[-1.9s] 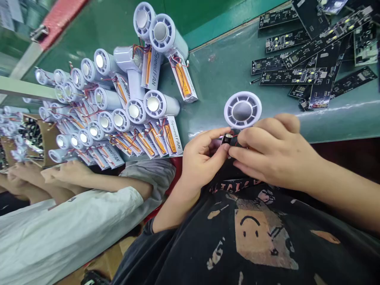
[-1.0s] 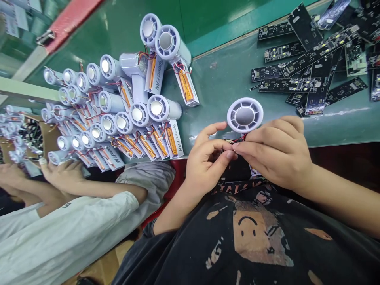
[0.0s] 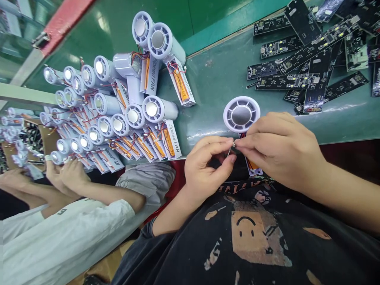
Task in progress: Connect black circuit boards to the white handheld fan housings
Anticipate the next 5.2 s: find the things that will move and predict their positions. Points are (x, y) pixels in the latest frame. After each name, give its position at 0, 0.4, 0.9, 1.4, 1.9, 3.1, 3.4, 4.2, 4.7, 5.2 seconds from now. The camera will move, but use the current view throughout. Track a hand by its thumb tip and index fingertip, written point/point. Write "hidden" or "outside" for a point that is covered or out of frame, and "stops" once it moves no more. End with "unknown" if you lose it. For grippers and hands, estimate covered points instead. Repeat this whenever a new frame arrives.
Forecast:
black circuit board: (231, 150) (232, 153) (231, 155) (231, 156) (229, 148) (233, 149) (235, 147) (236, 151) (259, 152) (255, 161)
left hand: (233, 157)/(236, 145) (235, 157)/(238, 149) (239, 157)/(238, 153) (238, 154)/(238, 157) (234, 151)/(231, 141) (240, 155)/(237, 144) (242, 157)/(240, 142) (240, 159)/(239, 146) (228, 163)/(235, 133) (241, 143)/(246, 141)
right hand: (239, 142)/(241, 150) (240, 139)/(244, 136) (242, 151)/(240, 153) (245, 156)/(236, 156) (245, 145)/(241, 142) (242, 143)/(247, 156) (243, 142)/(252, 157) (244, 144)/(265, 140) (260, 164)/(252, 165) (246, 166)/(245, 173)

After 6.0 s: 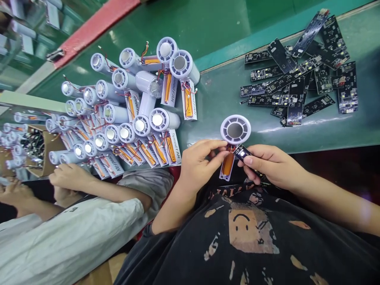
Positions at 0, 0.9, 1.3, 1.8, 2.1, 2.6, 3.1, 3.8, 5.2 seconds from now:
white handheld fan housing: (233, 140) (235, 140) (233, 140) (236, 141) (236, 141) (237, 137) (238, 134) (235, 142) (239, 147)
black circuit board: (249, 160) (243, 167) (245, 155) (245, 157) (245, 156) (247, 151) (247, 151) (262, 152) (269, 145)
left hand: (228, 151)/(229, 147) (229, 155)/(236, 151) (227, 147)/(228, 149) (231, 153)/(233, 151) (228, 143)/(220, 124) (229, 149)/(229, 139) (232, 158)/(234, 144) (240, 146)/(240, 125) (247, 146)/(250, 141)
right hand: (241, 159)/(245, 171) (240, 168)/(252, 178) (241, 157)/(253, 170) (242, 158)/(255, 171) (241, 159)/(254, 171) (243, 155)/(254, 167) (246, 155)/(246, 143) (261, 156)/(253, 145) (282, 152)/(278, 147)

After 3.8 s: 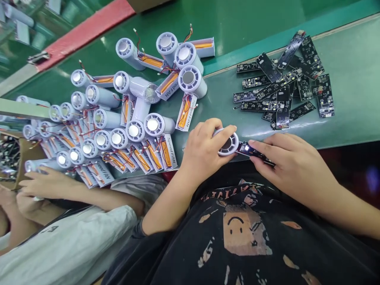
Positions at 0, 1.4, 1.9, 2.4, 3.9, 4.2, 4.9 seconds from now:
white handheld fan housing: (230, 145) (233, 150) (341, 94) hidden outside stops
black circuit board: (255, 154) (261, 147) (378, 112) hidden outside stops
white handheld fan housing: (190, 93) (190, 93) (190, 90) (225, 118) (225, 118) (225, 118) (218, 89)
white handheld fan housing: (184, 62) (184, 62) (184, 62) (184, 62) (157, 79) (163, 100) (163, 100)
white handheld fan housing: (174, 49) (174, 49) (174, 49) (174, 49) (199, 48) (185, 72) (190, 71)
white handheld fan housing: (136, 58) (136, 58) (136, 58) (136, 58) (182, 61) (171, 80) (171, 80)
white handheld fan housing: (88, 82) (88, 82) (88, 82) (88, 82) (88, 82) (51, 46) hidden
left hand: (235, 148)/(234, 128) (241, 148)/(243, 144) (195, 117)/(185, 94) (201, 123)/(199, 105) (181, 94)/(173, 86) (122, 81)/(115, 73) (115, 45)/(131, 29)
right hand: (254, 157)/(246, 147) (273, 153)/(269, 148) (341, 118)/(342, 116) unknown

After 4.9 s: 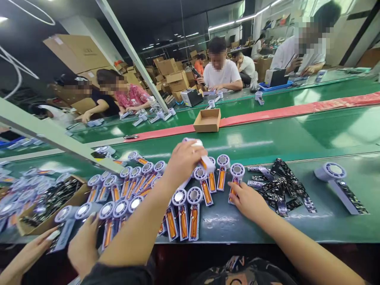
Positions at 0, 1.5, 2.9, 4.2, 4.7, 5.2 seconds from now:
white handheld fan housing: (199, 153) (239, 213) (233, 206) (234, 208) (233, 208) (236, 212)
black circuit board: hidden (265, 193) (219, 221) (224, 226) (226, 227) (219, 221)
left hand: (198, 160)/(206, 155) (239, 217)/(244, 209) (233, 218)/(231, 223) (225, 227)/(229, 213) (227, 228)/(233, 217) (218, 222)/(222, 213)
right hand: (231, 194)/(228, 185) (274, 192)/(273, 193) (236, 222)/(231, 219) (237, 220)/(237, 225) (235, 219)/(236, 225) (247, 211)/(243, 212)

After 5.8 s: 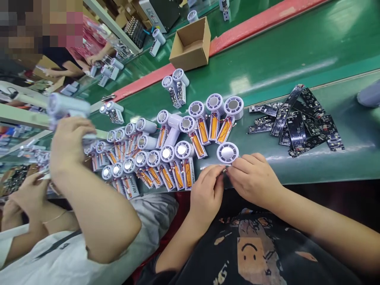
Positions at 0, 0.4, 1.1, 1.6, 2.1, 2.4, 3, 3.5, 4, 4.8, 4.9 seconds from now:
white handheld fan housing: (229, 158) (231, 163) (231, 164) (232, 161) (235, 160) (236, 160) (238, 165) stops
black circuit board: (221, 174) (213, 166) (220, 177) (222, 171) (222, 167) (223, 170) (220, 174) (219, 176) (216, 173) stops
left hand: (220, 175)/(226, 167) (212, 167)/(217, 160) (228, 177)/(225, 166) (229, 171)/(226, 161) (233, 167)/(224, 162) (235, 170)/(225, 163) (235, 178)/(223, 166) (228, 176)/(223, 165) (229, 174)/(224, 163) stops
right hand: (229, 171)/(231, 177) (231, 176)/(233, 184) (250, 171)/(242, 175) (248, 156)/(249, 154) (240, 171)/(238, 171) (237, 170)/(235, 171) (235, 177)/(229, 176) (236, 172)/(235, 175) (234, 174)/(232, 174) (235, 175)/(234, 177) (236, 175)/(234, 178)

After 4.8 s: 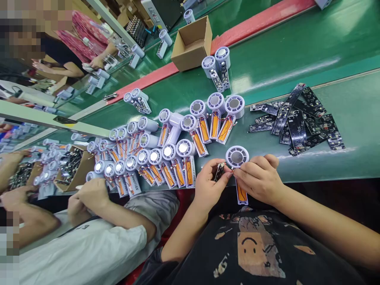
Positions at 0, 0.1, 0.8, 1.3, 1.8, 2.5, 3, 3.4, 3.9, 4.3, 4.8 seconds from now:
left hand: (231, 172)/(224, 162) (232, 171)/(224, 162) (229, 170)/(223, 161) (227, 174)/(229, 167) (222, 174)/(227, 166) (226, 175)/(225, 169) (222, 173)/(221, 165) (225, 171)/(224, 168) (226, 179)/(228, 164) (231, 172)/(229, 165) (229, 169)/(231, 169)
right hand: (236, 173)/(234, 175) (236, 173)/(234, 175) (238, 170)/(238, 174) (236, 167)/(237, 174) (234, 165)/(237, 173) (233, 166)/(235, 176) (241, 174)/(235, 169) (241, 165)/(238, 164) (235, 170)/(229, 168) (236, 166)/(232, 169) (236, 171)/(234, 171)

